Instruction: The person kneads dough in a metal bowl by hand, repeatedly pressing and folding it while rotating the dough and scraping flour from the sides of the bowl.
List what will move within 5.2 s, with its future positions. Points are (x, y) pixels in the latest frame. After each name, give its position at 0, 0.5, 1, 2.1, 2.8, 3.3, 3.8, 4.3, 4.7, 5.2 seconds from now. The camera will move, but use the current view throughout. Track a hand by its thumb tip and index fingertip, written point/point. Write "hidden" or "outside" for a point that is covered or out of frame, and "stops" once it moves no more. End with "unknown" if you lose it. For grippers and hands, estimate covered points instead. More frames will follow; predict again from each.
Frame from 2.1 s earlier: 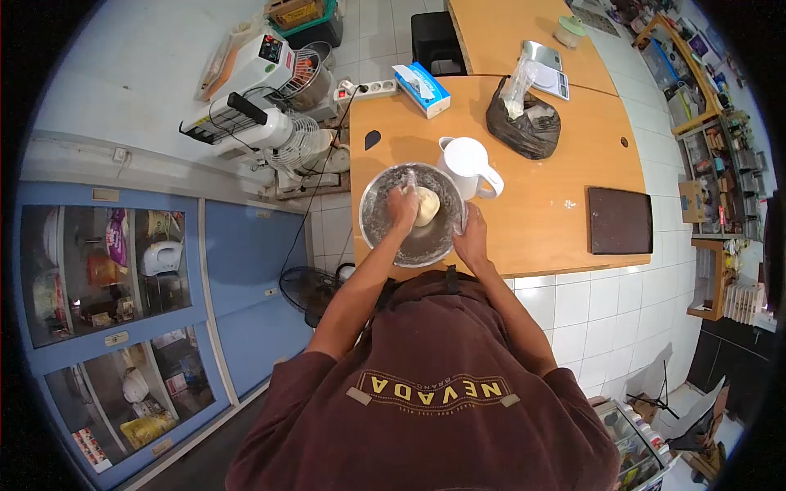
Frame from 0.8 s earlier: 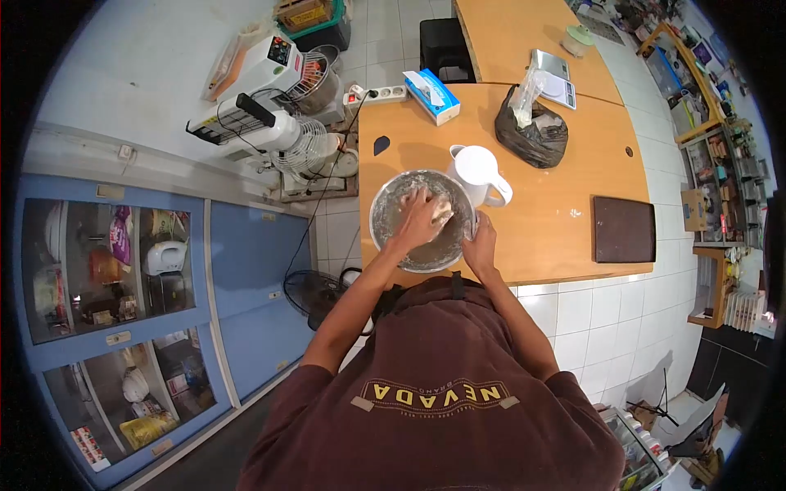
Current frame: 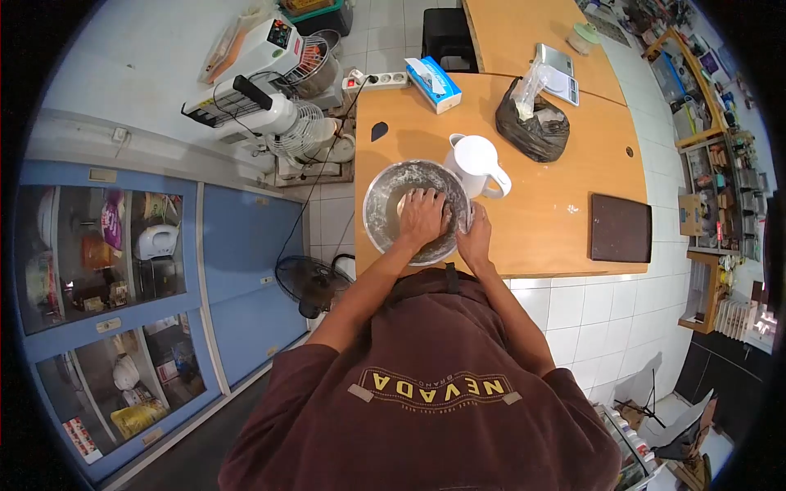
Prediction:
pale dough ball: (421, 210) (424, 214) (428, 226) (431, 216) (423, 210) (428, 209) (428, 208) (425, 205) (433, 204) (435, 210)
left hand: (448, 209)/(440, 198) (427, 210)/(427, 188) (431, 240)/(422, 197) (441, 226)/(430, 195) (439, 223)/(430, 192) (436, 196)/(430, 191) (430, 215)/(430, 186) (425, 199)/(420, 184) (436, 215)/(440, 192) (436, 218)/(435, 192)

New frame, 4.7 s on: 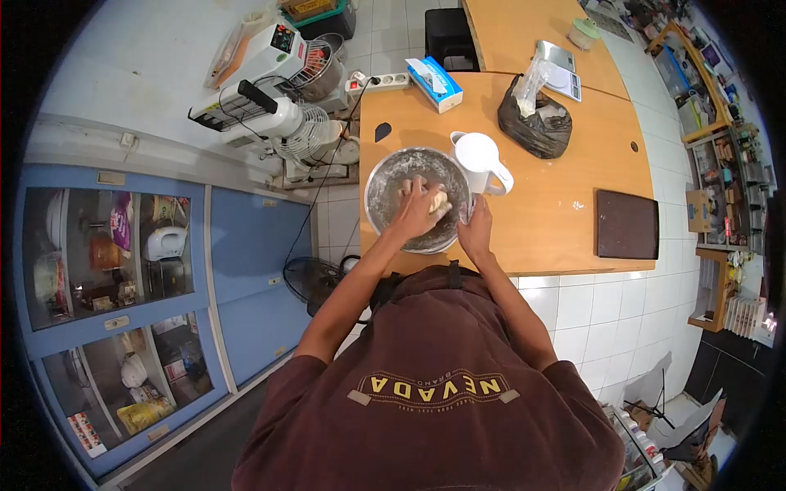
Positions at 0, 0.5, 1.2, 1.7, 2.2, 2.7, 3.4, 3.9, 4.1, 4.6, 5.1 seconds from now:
left hand: (438, 212)/(441, 189) (438, 215)/(437, 190) (439, 230)/(442, 187) (447, 207)/(443, 191) (438, 218)/(431, 189) (447, 200)/(440, 184) (433, 221)/(425, 188) (439, 200)/(439, 187) (442, 186)/(437, 184) (436, 216)/(425, 183) (426, 203)/(427, 182)

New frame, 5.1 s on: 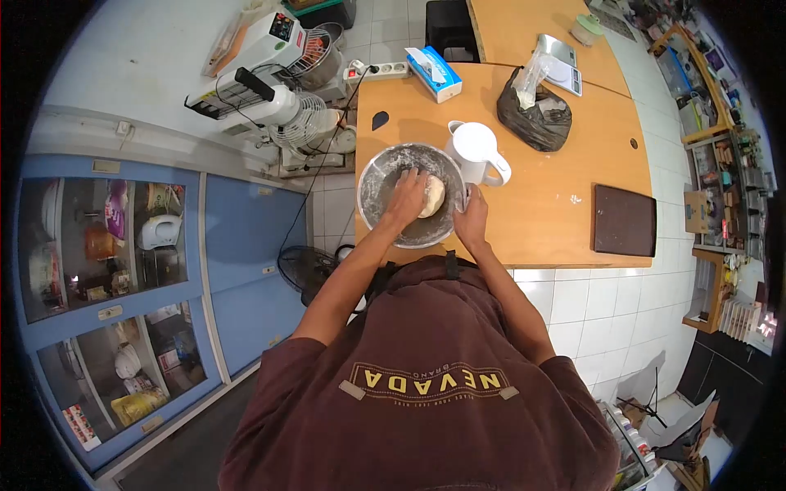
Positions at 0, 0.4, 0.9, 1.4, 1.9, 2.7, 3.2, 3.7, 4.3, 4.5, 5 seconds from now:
left hand: (422, 192)/(424, 170) (427, 201)/(422, 166) (440, 199)/(426, 171) (434, 194)/(415, 166) (411, 208)/(433, 174) (415, 211)/(409, 171) (438, 212)/(421, 167) (438, 204)/(409, 167) (428, 220)/(412, 176) (426, 220)/(412, 187) (427, 211)/(419, 197)

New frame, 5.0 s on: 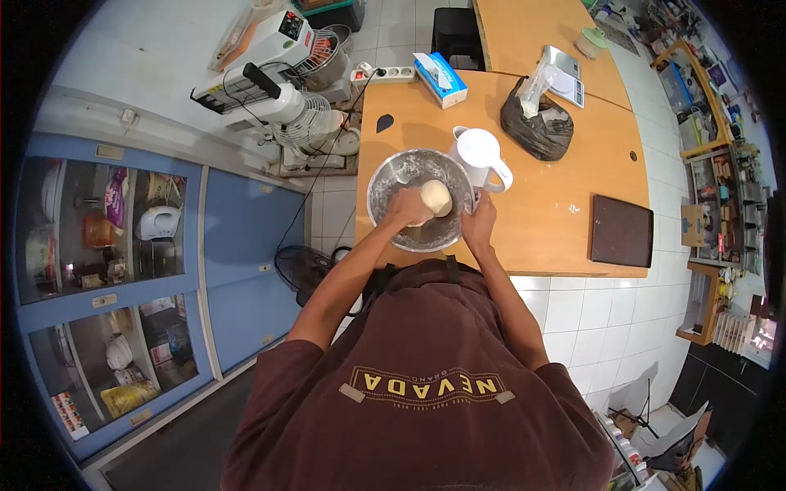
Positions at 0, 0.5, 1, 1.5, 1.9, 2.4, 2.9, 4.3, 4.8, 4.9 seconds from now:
pale dough ball: (435, 198) (427, 193) (434, 204) (435, 200) (435, 197) (434, 186) (431, 192) (425, 211) (421, 205) (420, 205)
left hand: (429, 214)/(421, 200) (426, 215)/(407, 178) (433, 229)/(412, 183) (423, 215)/(417, 189) (425, 211)/(419, 202) (435, 209)/(422, 181) (440, 211)/(424, 163) (434, 222)/(434, 199) (432, 172)/(427, 175) (430, 190)/(421, 180)

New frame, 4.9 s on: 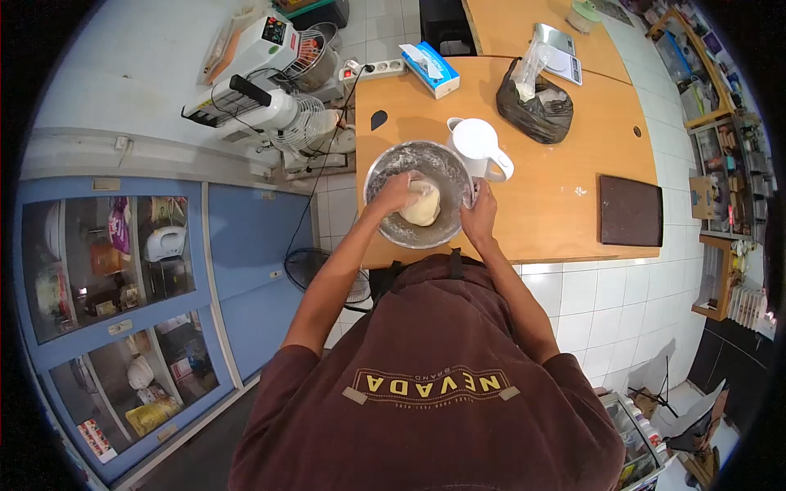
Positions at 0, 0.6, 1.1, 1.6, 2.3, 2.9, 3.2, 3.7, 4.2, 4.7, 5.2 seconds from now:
pale dough ball: (420, 203) (419, 204) (420, 191) (422, 196) (443, 200) (432, 193) (442, 198) (434, 190) (435, 191) (436, 192) (435, 207)
left hand: (429, 187)/(419, 177) (431, 208)/(414, 183) (432, 195)/(412, 171) (436, 190)/(419, 175) (451, 206)/(441, 182) (440, 209)/(435, 183) (452, 211)/(453, 181) (434, 184)/(426, 161) (446, 201)/(438, 171) (441, 191)/(429, 167) (443, 221)/(451, 195)

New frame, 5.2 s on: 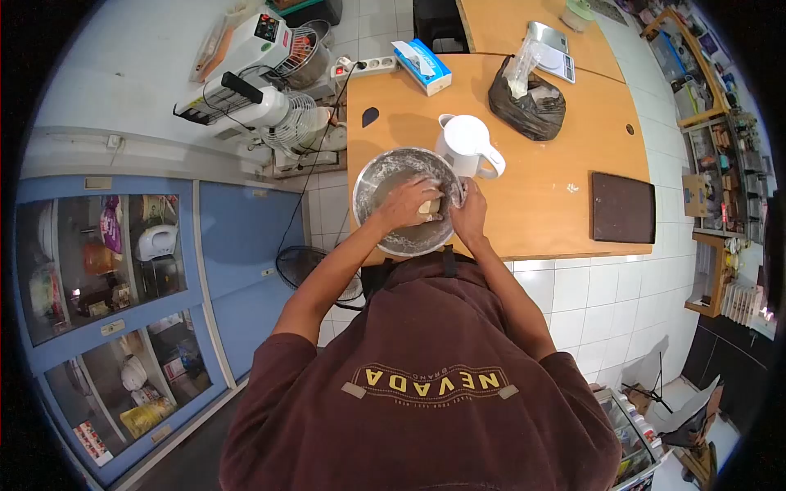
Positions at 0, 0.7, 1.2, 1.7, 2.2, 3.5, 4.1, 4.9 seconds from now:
left hand: (434, 218)/(442, 192) (429, 210)/(415, 179) (432, 182)/(430, 172) (420, 215)/(418, 176) (427, 195)/(431, 170) (430, 199)/(437, 180) (420, 218)/(423, 181) (415, 188)/(403, 173)

